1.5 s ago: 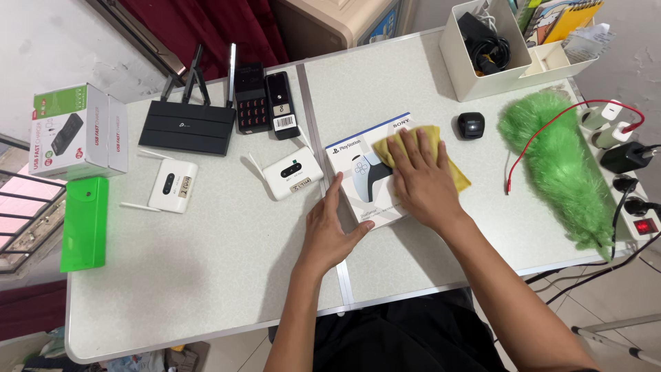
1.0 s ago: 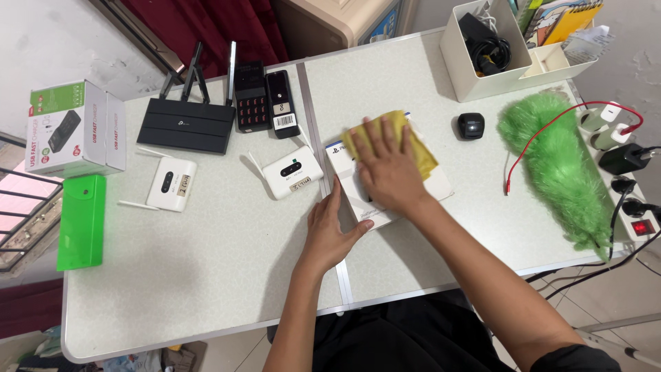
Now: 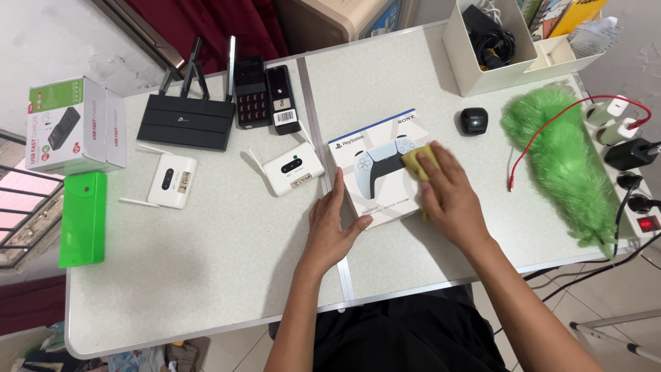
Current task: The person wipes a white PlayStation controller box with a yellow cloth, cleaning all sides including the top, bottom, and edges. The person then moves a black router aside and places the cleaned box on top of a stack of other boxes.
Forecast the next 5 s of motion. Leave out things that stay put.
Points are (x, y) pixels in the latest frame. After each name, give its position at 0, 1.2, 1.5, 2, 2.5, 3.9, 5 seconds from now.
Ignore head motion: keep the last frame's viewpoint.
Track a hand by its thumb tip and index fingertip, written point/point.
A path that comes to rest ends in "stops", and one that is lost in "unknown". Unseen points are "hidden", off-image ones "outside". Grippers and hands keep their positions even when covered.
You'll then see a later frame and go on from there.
white PlayStation controller box: (383, 168) (380, 171) (383, 166) (377, 158) (372, 156) (369, 154) (366, 153)
yellow cloth: (423, 174) (450, 185) (447, 193) (402, 192) (426, 185) (401, 127) (400, 114)
left hand: (375, 219)/(337, 170) (366, 235)/(330, 189) (357, 229)/(338, 187) (392, 239)/(342, 186) (369, 219)/(333, 175) (347, 202)/(309, 162) (347, 201)/(288, 157)
right hand: (424, 185)/(421, 152) (457, 185)/(455, 163) (447, 199)/(444, 173) (401, 210)/(396, 182) (425, 201)/(422, 174) (378, 162)/(368, 129) (379, 148)/(376, 114)

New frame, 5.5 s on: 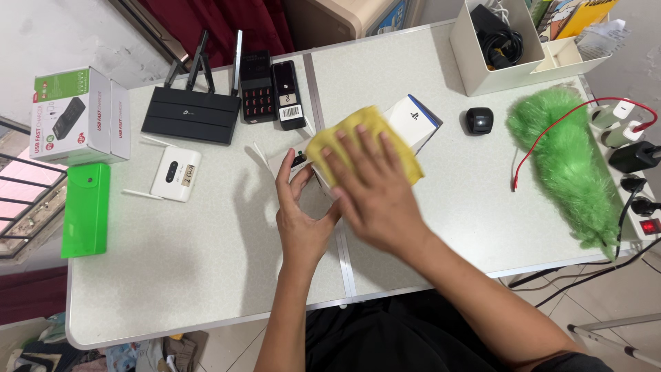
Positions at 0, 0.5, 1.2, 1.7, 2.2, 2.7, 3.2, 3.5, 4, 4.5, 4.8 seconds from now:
yellow cloth: (364, 151) (356, 152) (409, 115) (357, 162) (384, 135) (364, 174) (417, 183) (412, 198) (419, 204) stops
left hand: (352, 200)/(293, 153) (352, 197)/(285, 152) (352, 198)/(290, 154) (349, 202)/(291, 154) (352, 198)/(293, 153) (351, 201)/(300, 157) (350, 199)/(314, 159) (348, 197)/(312, 158) (345, 198)/(310, 158) (343, 198)/(309, 158) (339, 195)/(305, 156)
right hand: (332, 189)/(326, 146) (335, 180)/(320, 154) (373, 146)/(379, 106) (346, 201)/(321, 176) (357, 167)/(350, 137) (362, 205)/(336, 197) (416, 209)/(403, 195) (416, 194)/(419, 173) (416, 163)/(420, 143) (418, 156)/(420, 154) (417, 154)/(419, 151)

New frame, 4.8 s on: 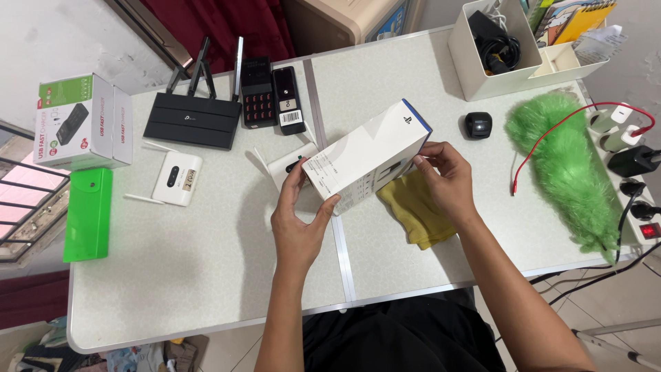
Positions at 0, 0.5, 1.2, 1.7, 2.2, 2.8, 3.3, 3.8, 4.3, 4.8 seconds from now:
white PlayStation controller box: (368, 154) (350, 150) (371, 153) (355, 144) (365, 163) (390, 188) stops
yellow cloth: (418, 208) (418, 208) (418, 208) (417, 199) (455, 186) (420, 194) (412, 192) (424, 165) (423, 160) (405, 163)
left hand: (339, 199)/(306, 160) (328, 202)/(293, 161) (344, 205)/(309, 167) (336, 190)/(301, 158) (334, 189)/(312, 168) (357, 211)/(334, 185) (361, 215)/(337, 179) stops
right hand: (416, 158)/(418, 155) (402, 170)/(403, 134) (405, 185)/(416, 147) (406, 228)/(412, 191) (452, 195)/(467, 176) (400, 213)/(398, 177) (398, 210)/(379, 180) (399, 180)/(403, 145) (381, 166)/(386, 130) (373, 175)/(368, 140)

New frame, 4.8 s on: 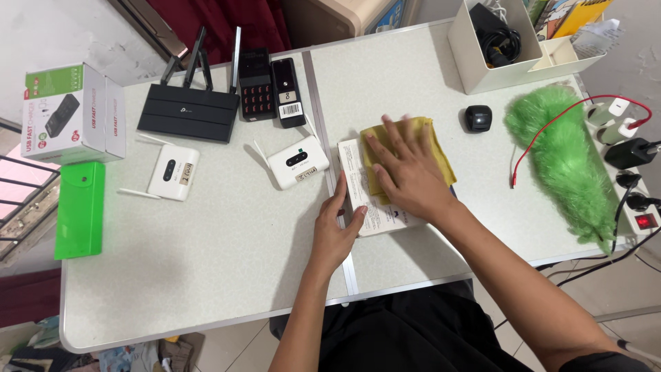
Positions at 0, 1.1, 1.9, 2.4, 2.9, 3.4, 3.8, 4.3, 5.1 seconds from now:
white PlayStation controller box: (395, 181) (398, 180) (395, 169) (397, 170) (397, 170) (395, 169) (392, 168) (399, 170) (394, 162)
yellow cloth: (409, 157) (382, 176) (383, 179) (398, 207) (427, 200) (439, 174) (418, 180) (412, 197) (396, 193)
left hand: (366, 209)/(342, 172) (361, 210)/(319, 170) (376, 227)/(324, 167) (374, 228)/(353, 177) (381, 232)/(351, 175) (381, 231)/(351, 176) (378, 230)/(348, 175) (372, 221)/(353, 177) (373, 222)/(332, 171)
right hand: (376, 169)/(371, 134) (363, 201)/(339, 172) (365, 208)/(338, 178) (379, 244)/(353, 219) (412, 228)/(388, 197) (412, 187)/(407, 153) (386, 192)/(386, 154) (391, 221)/(377, 190) (374, 220)/(355, 193)

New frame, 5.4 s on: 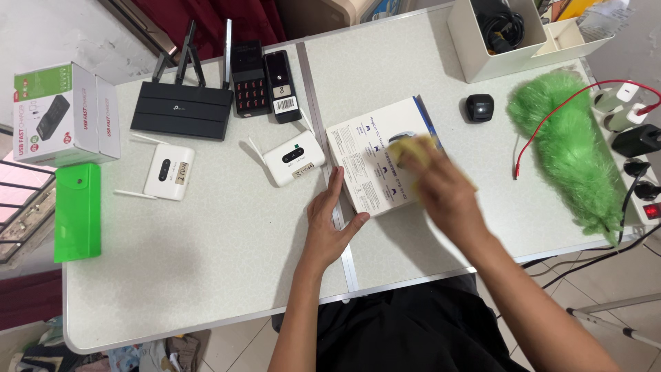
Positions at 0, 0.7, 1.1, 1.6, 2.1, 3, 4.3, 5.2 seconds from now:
yellow cloth: (423, 161) (430, 127) (369, 130) (375, 182) (387, 203) (404, 174) (441, 158) (448, 170)
left hand: (372, 219)/(340, 171) (368, 219)/(339, 170) (370, 218)/(328, 165) (367, 226)/(317, 165) (375, 232)/(332, 172) (374, 216)/(339, 169) stops
right hand: (421, 175)/(402, 154) (404, 132)/(401, 106) (359, 147)/(329, 120) (359, 216)/(329, 194) (373, 239)/(355, 232) (371, 188)/(371, 153) (443, 165)/(438, 141) (417, 186)/(416, 152)

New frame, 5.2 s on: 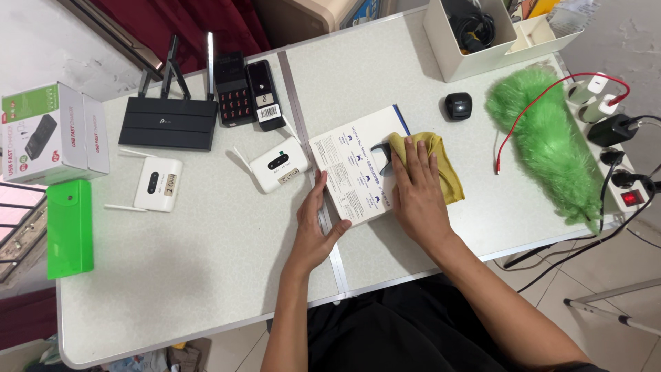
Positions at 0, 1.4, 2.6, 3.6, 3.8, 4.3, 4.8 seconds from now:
white PlayStation controller box: (369, 166) (373, 165) (372, 163) (363, 152) (365, 155) (376, 163) (369, 141)
yellow cloth: (428, 167) (405, 133) (442, 154) (444, 184) (444, 184) (444, 184) (405, 189)
left hand: (355, 223)/(324, 172) (361, 233)/(324, 172) (357, 227)/(328, 177) (334, 205)/(310, 186) (349, 223)/(307, 185) (347, 202)/(311, 163) (348, 188)/(304, 157)
right hand: (399, 184)/(396, 151) (381, 150)/(374, 119) (441, 177)/(431, 156) (403, 201)/(414, 168) (401, 200)/(423, 160) (439, 188)/(443, 152) (407, 214)/(401, 192)

